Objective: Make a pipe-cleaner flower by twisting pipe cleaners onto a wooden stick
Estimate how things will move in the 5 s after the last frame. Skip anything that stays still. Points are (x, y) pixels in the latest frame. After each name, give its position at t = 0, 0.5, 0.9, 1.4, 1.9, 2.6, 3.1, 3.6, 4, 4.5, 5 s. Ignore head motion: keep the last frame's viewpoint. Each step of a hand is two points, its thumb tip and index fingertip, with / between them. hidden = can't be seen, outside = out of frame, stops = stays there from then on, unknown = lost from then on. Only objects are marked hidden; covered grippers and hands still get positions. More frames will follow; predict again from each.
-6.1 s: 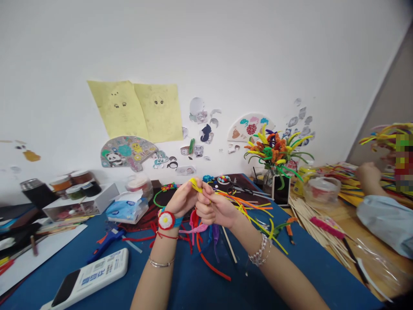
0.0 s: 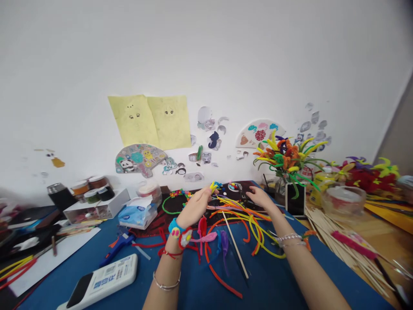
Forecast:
folded yellow pipe-cleaner piece: (212, 188) (204, 197) (210, 194) (210, 195) (214, 193) (214, 195) (216, 198) (217, 201) (217, 203) (220, 211) (221, 209)
left hand: (213, 190)/(217, 198) (216, 197)/(216, 198) (212, 192)/(210, 192) (215, 197)/(215, 194) (211, 193)/(213, 191) (214, 190)/(211, 189) (218, 194)/(216, 193) (219, 195)/(221, 196) (220, 196)/(220, 201) (225, 205)/(225, 208) (225, 204)/(225, 205)
right hand: (245, 190)/(246, 188) (218, 198)/(215, 196) (222, 196)/(217, 194) (221, 196)/(216, 196) (221, 195)/(216, 198) (218, 202)/(219, 212) (217, 202)/(218, 212) (217, 203)/(220, 215) (220, 201)/(222, 213) (224, 199)/(219, 199) (227, 198)/(221, 196)

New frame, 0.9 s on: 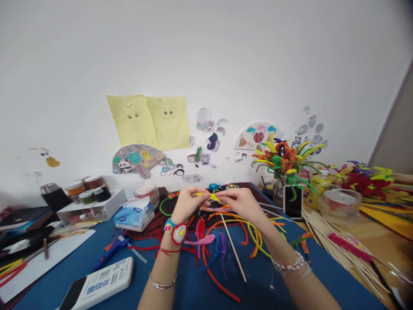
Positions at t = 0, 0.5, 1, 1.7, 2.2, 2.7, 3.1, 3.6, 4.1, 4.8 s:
folded yellow pipe-cleaner piece: (209, 196) (209, 197) (213, 195) (213, 197) (215, 200) (216, 203) (216, 205) (218, 214) stops
left hand: (211, 194)/(209, 193) (214, 199)/(214, 196) (210, 195)/(212, 193) (212, 192)/(210, 191) (217, 196)/(215, 195) (218, 197)/(220, 198) (219, 198)/(218, 203) (224, 208)/(224, 211) (224, 206)/(224, 208) (226, 205)/(227, 205)
right hand: (221, 198)/(216, 196) (220, 199)/(214, 198) (220, 197)/(215, 200) (217, 204)/(218, 214) (216, 204)/(217, 214) (216, 205)/(219, 217) (219, 204)/(221, 215) (223, 201)/(218, 201) (226, 200)/(220, 198) (227, 199)/(226, 200)

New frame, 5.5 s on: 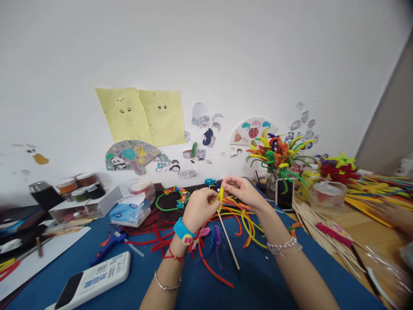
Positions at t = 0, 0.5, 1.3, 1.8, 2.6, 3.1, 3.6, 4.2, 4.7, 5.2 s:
folded yellow pipe-cleaner piece: (221, 199) (222, 193) (220, 193) (218, 197) (218, 210) (211, 190) (205, 185) (207, 181) stops
long yellow pipe cleaner: hidden hidden hidden hidden hidden (245, 218) (238, 209) (223, 190) stops
left hand: (216, 201)/(220, 201) (221, 195)/(222, 196) (223, 199)/(218, 200) (225, 202)/(220, 202) (218, 203)/(224, 213) (216, 191)/(216, 197) (210, 186)/(210, 191) (210, 182)/(208, 189) (211, 182)/(210, 190) (208, 179)/(208, 190)
right hand: (224, 186)/(225, 188) (225, 185)/(226, 186) (226, 187)/(225, 188) (222, 191)/(222, 191) (224, 196)/(225, 198) (226, 200)/(228, 203) unknown

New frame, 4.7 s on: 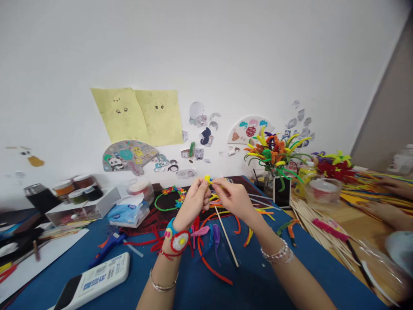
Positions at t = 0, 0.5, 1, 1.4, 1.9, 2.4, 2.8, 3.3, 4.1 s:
folded yellow pipe-cleaner piece: (207, 179) (205, 181) (211, 182) (211, 181) (208, 181) (198, 178) hidden hidden hidden
long yellow pipe cleaner: (221, 187) (220, 189) (221, 187) (220, 188) (218, 189) (215, 189) (212, 185) (211, 182) (214, 181)
left hand: (208, 181)/(208, 189) (206, 179)/(206, 190) (212, 184)/(212, 194) (212, 185)/(214, 193) (209, 185)/(211, 184) (203, 184)/(204, 181) (209, 188)/(209, 186) (209, 187)/(209, 185) (212, 189)/(214, 181)
right hand: (216, 188)/(211, 186) (214, 191)/(211, 190) (217, 186)/(213, 179) (214, 187)/(205, 179) (215, 186)/(211, 193) (213, 187)/(209, 190) (214, 185)/(212, 188) (217, 183)/(215, 189) (221, 187)/(220, 193)

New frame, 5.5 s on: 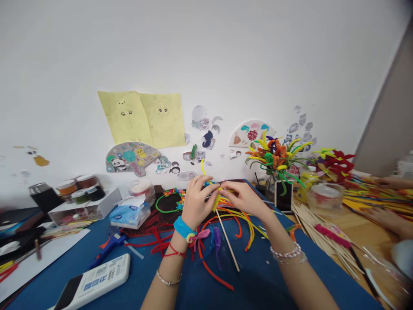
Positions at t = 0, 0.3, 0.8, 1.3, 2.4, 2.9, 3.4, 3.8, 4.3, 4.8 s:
folded yellow pipe-cleaner piece: (216, 201) (215, 201) (228, 214) hidden hidden hidden hidden hidden hidden hidden
long yellow pipe cleaner: (208, 178) (218, 190) (242, 212) (226, 195) (199, 201) (215, 197) (212, 176) (214, 177) (205, 181) (204, 183)
left hand: (216, 192)/(220, 186) (217, 192)/(218, 192) (223, 202)/(228, 197) (220, 197)/(221, 195) (228, 213)/(225, 212) (218, 202)/(214, 201) (213, 190)/(215, 181) (216, 193)/(219, 190) (213, 193)/(212, 198) (215, 192)/(218, 191)
right hand: (222, 192)/(219, 195) (222, 192)/(218, 195) (227, 202)/(225, 205) (227, 193)/(225, 195) (225, 212)/(227, 219) (218, 201)/(218, 206) (223, 184)/(224, 192) (220, 190)/(223, 199) (216, 193)/(215, 202) (221, 190)/(220, 197)

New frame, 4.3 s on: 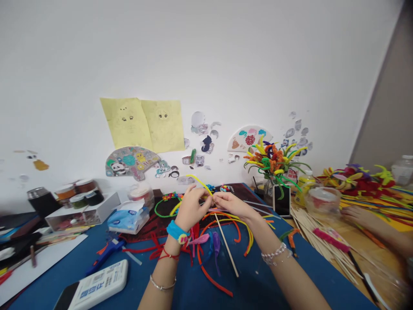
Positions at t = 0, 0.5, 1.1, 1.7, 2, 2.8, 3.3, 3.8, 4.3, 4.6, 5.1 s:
long yellow pipe cleaner: (203, 185) (202, 187) (200, 197) (201, 196) (206, 183) (198, 193) (202, 190) (210, 191) (211, 192) (198, 209) (199, 192)
left hand: (211, 197)/(211, 202) (213, 196)/(216, 195) (213, 197)/(216, 195) (214, 198)/(217, 196) (212, 197)/(215, 193) (215, 207)/(214, 204) (207, 206)/(203, 211) (207, 199)/(208, 200) (210, 199)/(207, 199) (202, 197)/(210, 196) (210, 201)/(210, 203)
right hand: (215, 197)/(213, 206) (219, 194)/(218, 201) (217, 189)/(216, 198) (217, 189)/(216, 196) (215, 191)/(215, 199) (216, 204)/(216, 212) (210, 210)/(209, 214) (212, 200)/(211, 211) (215, 195)/(216, 206) (220, 195)/(222, 207) (216, 200)/(217, 211)

